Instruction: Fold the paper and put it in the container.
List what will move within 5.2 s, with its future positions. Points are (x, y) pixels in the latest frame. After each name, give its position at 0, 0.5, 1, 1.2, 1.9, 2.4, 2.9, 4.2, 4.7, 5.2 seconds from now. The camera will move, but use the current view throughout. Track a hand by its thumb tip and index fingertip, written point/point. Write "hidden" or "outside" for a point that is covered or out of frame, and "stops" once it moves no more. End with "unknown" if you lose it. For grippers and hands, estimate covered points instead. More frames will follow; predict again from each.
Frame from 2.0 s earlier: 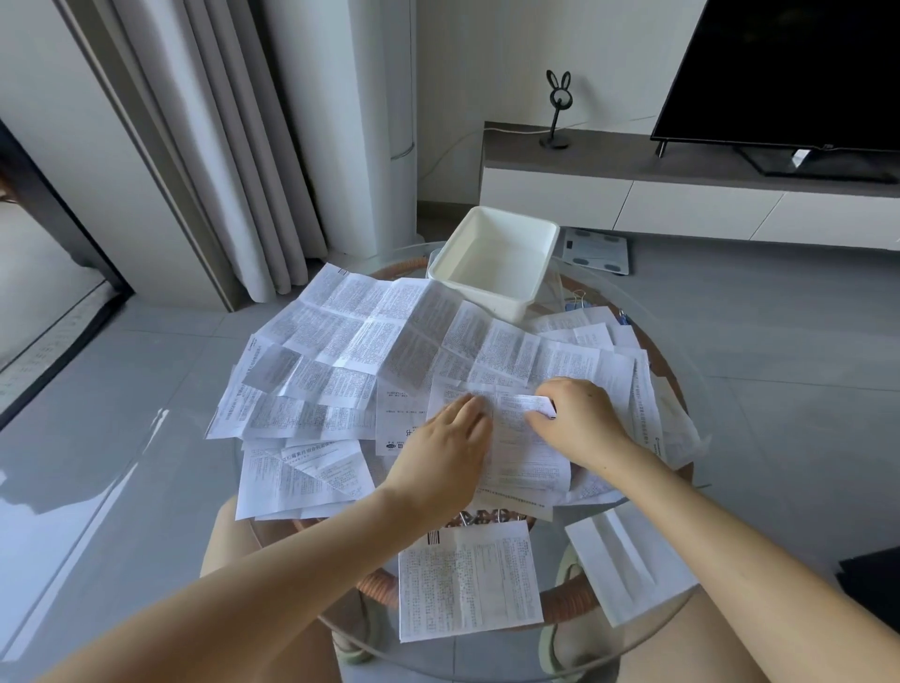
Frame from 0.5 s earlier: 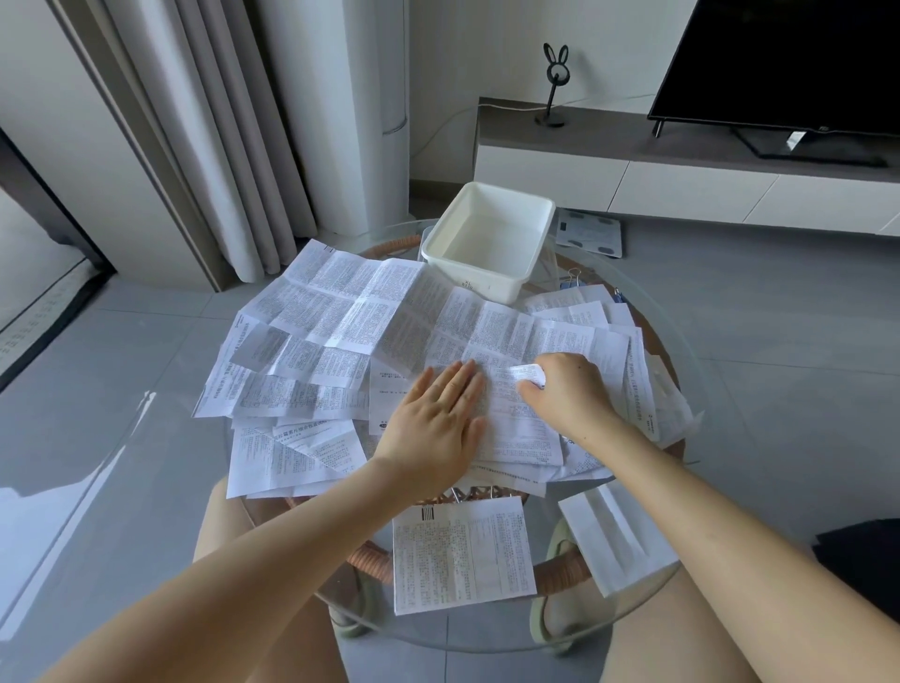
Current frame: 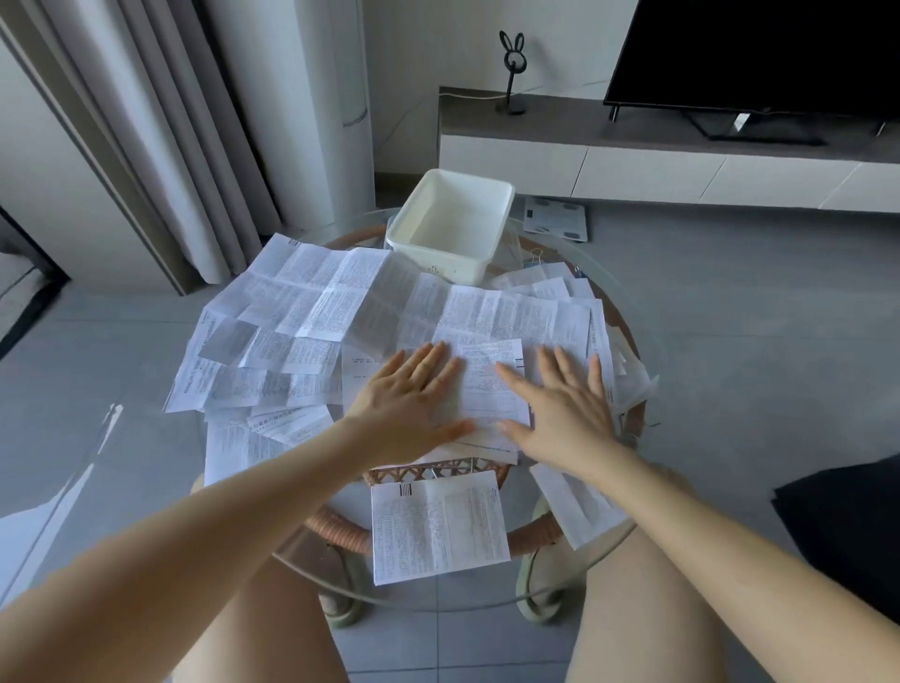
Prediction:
small printed paper leaflet: (475, 394) (465, 392) (483, 350) (475, 341) (464, 405) (461, 392) (461, 388) (467, 385) stops
left hand: (475, 423)/(464, 346) (424, 433)/(454, 372) (466, 315)/(437, 340) (467, 315)/(462, 320) (360, 415)/(435, 411) (413, 402)/(422, 412) (452, 391)/(444, 405) (436, 407)/(446, 382) (441, 401)/(459, 365) (440, 408)/(481, 391)
right hand: (493, 415)/(496, 351) (509, 439)/(482, 381) (498, 312)/(490, 310) (507, 298)/(533, 224) (496, 414)/(490, 421) (484, 372)/(501, 380) (480, 369)/(499, 381) (468, 387)/(479, 349) (476, 397)/(502, 324) (509, 399)/(527, 330)

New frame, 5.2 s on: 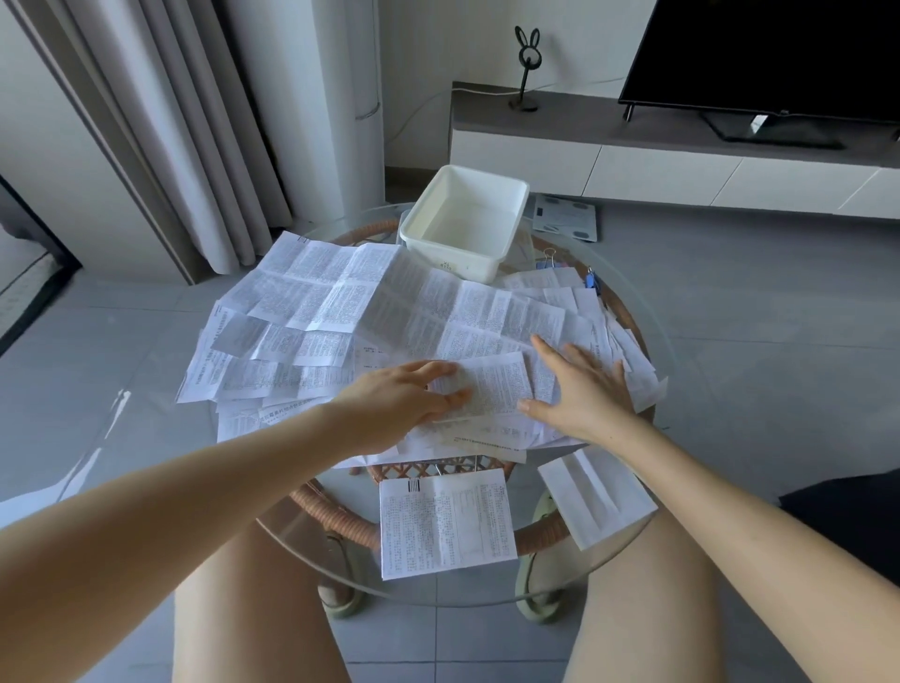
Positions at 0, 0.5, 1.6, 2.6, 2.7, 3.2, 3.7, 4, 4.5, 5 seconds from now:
small printed paper leaflet: (481, 386) (481, 381) (458, 524) (449, 526) stops
long creased printed paper sheet: (429, 307) (429, 307) (429, 307) (437, 303) (445, 296) (446, 315) (457, 337) (439, 351) (429, 342) (421, 335)
left hand: (447, 404)/(488, 389) (437, 402)/(473, 379) (431, 545)/(461, 504) (405, 353)/(412, 330) (430, 361)/(433, 312) (430, 366)/(441, 346) (396, 404)/(409, 380) (352, 349)/(361, 349) (295, 239)/(316, 269) (322, 257)/(318, 262)
right hand: (516, 398)/(536, 329) (508, 384)/(525, 374) (479, 504)/(500, 473) (576, 399)/(556, 401) (567, 356)/(547, 362) (624, 348)/(617, 347) (557, 297)/(549, 294) (428, 270)/(422, 269) (397, 233)/(391, 243) (395, 255)/(395, 220)

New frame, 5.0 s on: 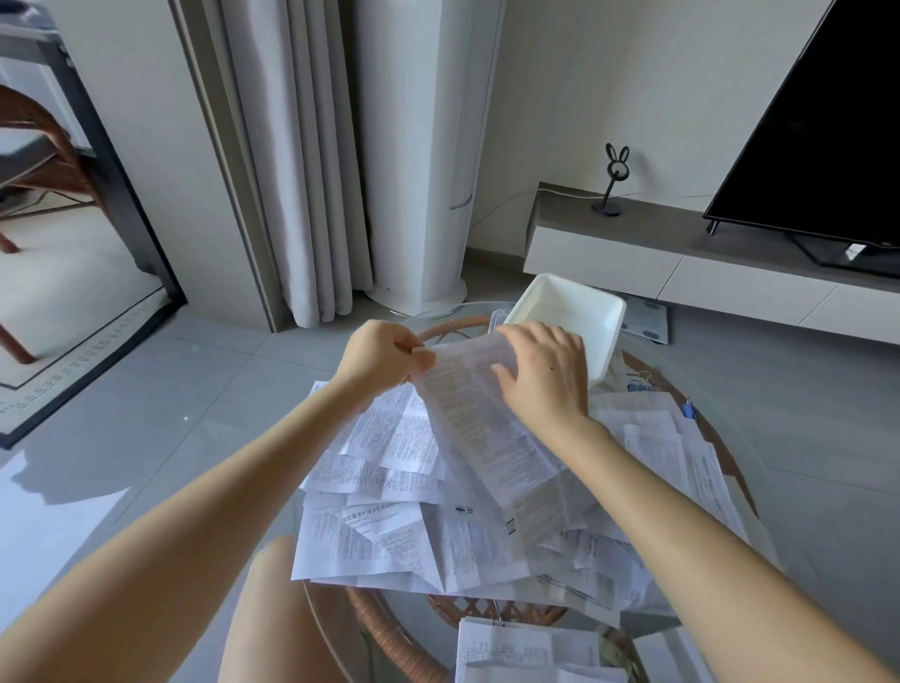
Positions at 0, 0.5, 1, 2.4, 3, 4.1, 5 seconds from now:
long creased printed paper sheet: (499, 437) (550, 411) (580, 484) (541, 492) (548, 495) (571, 473) (646, 438)
left hand: (429, 358)/(424, 362) (458, 353)/(440, 366) (483, 441)/(483, 430) (566, 525)/(634, 542) (560, 538)/(649, 578) (573, 516)/(591, 479) (608, 373)/(608, 318)
right hand: (497, 364)/(502, 331) (627, 431)/(623, 401) (657, 454)/(656, 430) (631, 484)/(629, 478) (624, 527)/(632, 477) (673, 482)/(669, 433) (747, 503)/(743, 488)

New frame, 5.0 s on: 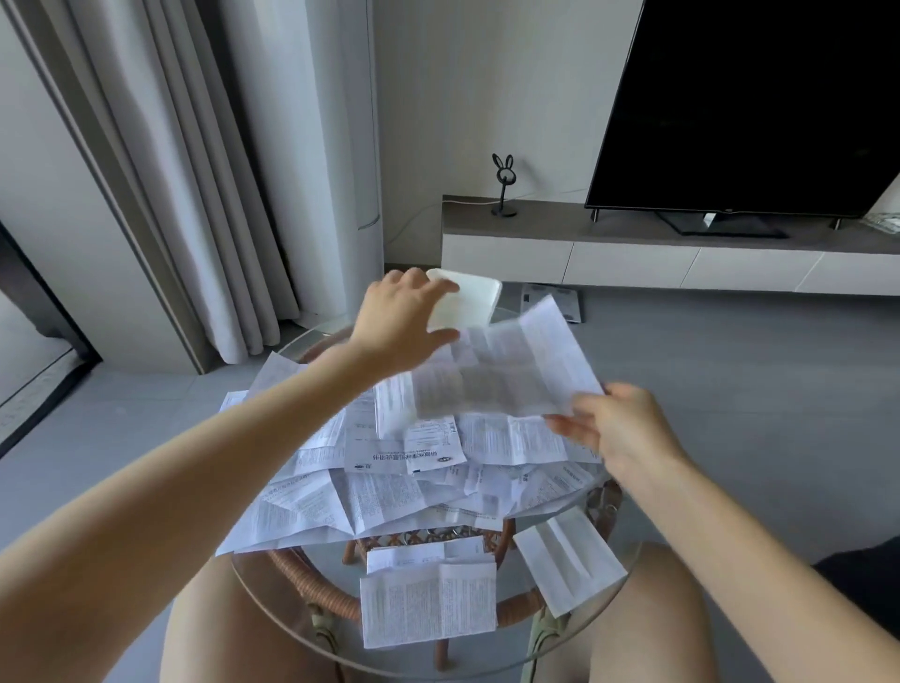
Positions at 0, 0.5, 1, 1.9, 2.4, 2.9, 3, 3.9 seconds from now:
long creased printed paper sheet: (492, 373) (464, 434) (459, 467) (457, 458) (458, 447) (451, 441) (446, 440) (445, 453)
left hand: (457, 329)/(454, 287) (442, 466)/(469, 455) (392, 492)/(428, 480) (424, 461)/(444, 449) (416, 492)/(411, 476) (455, 456)/(468, 443) (461, 469)/(480, 450) (449, 488)/(476, 458)
right hand: (569, 406)/(566, 395) (523, 501)/(553, 406) (508, 482)/(519, 490) (524, 453)/(509, 454) (480, 414)/(493, 424) (472, 409)/(484, 418) (472, 410)/(484, 418) (469, 404)/(472, 407)

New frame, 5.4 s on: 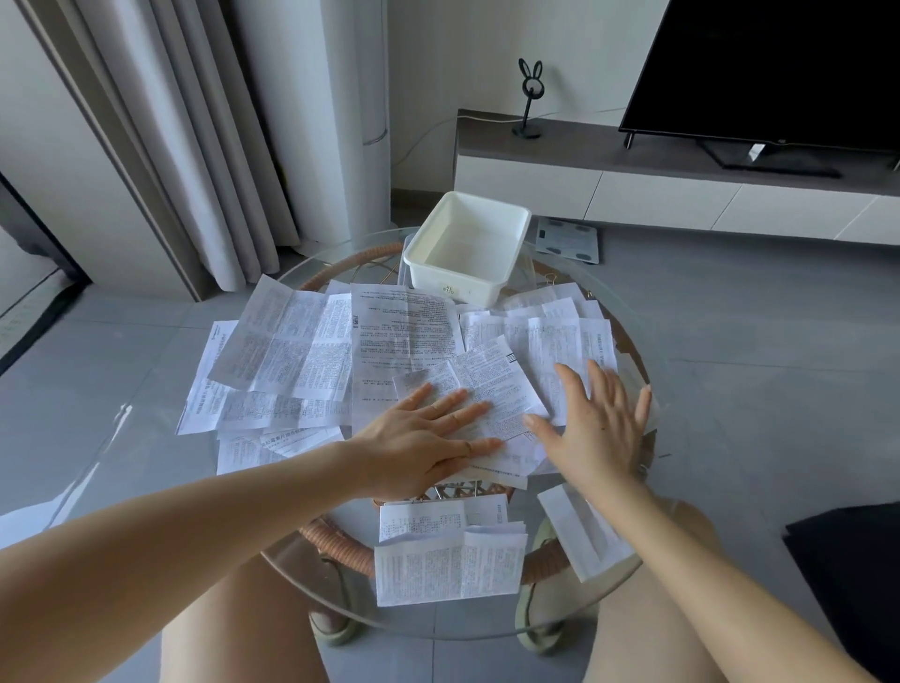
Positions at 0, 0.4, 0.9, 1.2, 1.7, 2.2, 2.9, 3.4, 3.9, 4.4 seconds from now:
long creased printed paper sheet: (475, 400) (469, 405) (468, 405) (466, 402) (492, 316) (503, 346) (488, 408) (479, 414) stops
left hand: (470, 452)/(508, 428) (428, 473)/(462, 460) (416, 478)/(444, 474) (420, 477)/(446, 474) (471, 334)/(453, 295) (466, 339)/(476, 317) (451, 426)/(443, 427) (459, 406)/(444, 373) (437, 430)/(478, 434) (429, 438)/(480, 423)
right hand: (526, 414)/(559, 363) (526, 407)/(546, 371) (555, 404)/(537, 375) (512, 399)/(541, 411) (533, 309)/(540, 309) (548, 343)/(548, 326) (529, 420)/(523, 406) (510, 397)/(548, 417) (512, 411)/(531, 422) (513, 401)/(540, 416)

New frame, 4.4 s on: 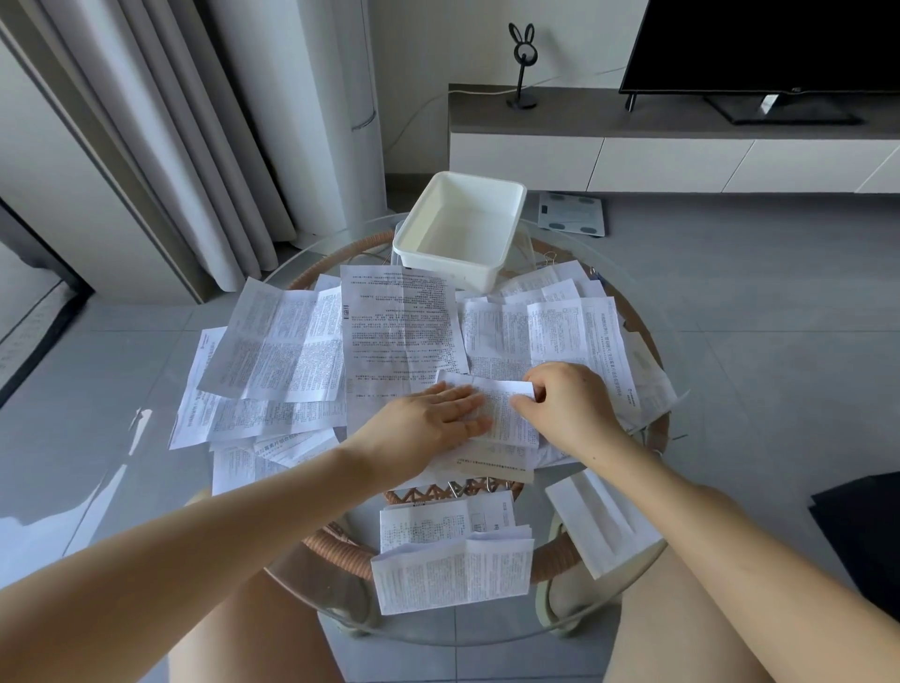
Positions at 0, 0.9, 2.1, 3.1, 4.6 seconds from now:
long creased printed paper sheet: (485, 411) (480, 412) (487, 415) (449, 545) (387, 287)
left hand: (432, 433)/(483, 415) (450, 410)/(490, 369) (440, 422)/(485, 428) (378, 505)/(402, 496) (339, 289)/(335, 286)
right hand: (517, 391)/(545, 406) (471, 408)/(500, 346) (519, 431)/(525, 394) (479, 506)/(484, 506) (496, 255)/(511, 263)

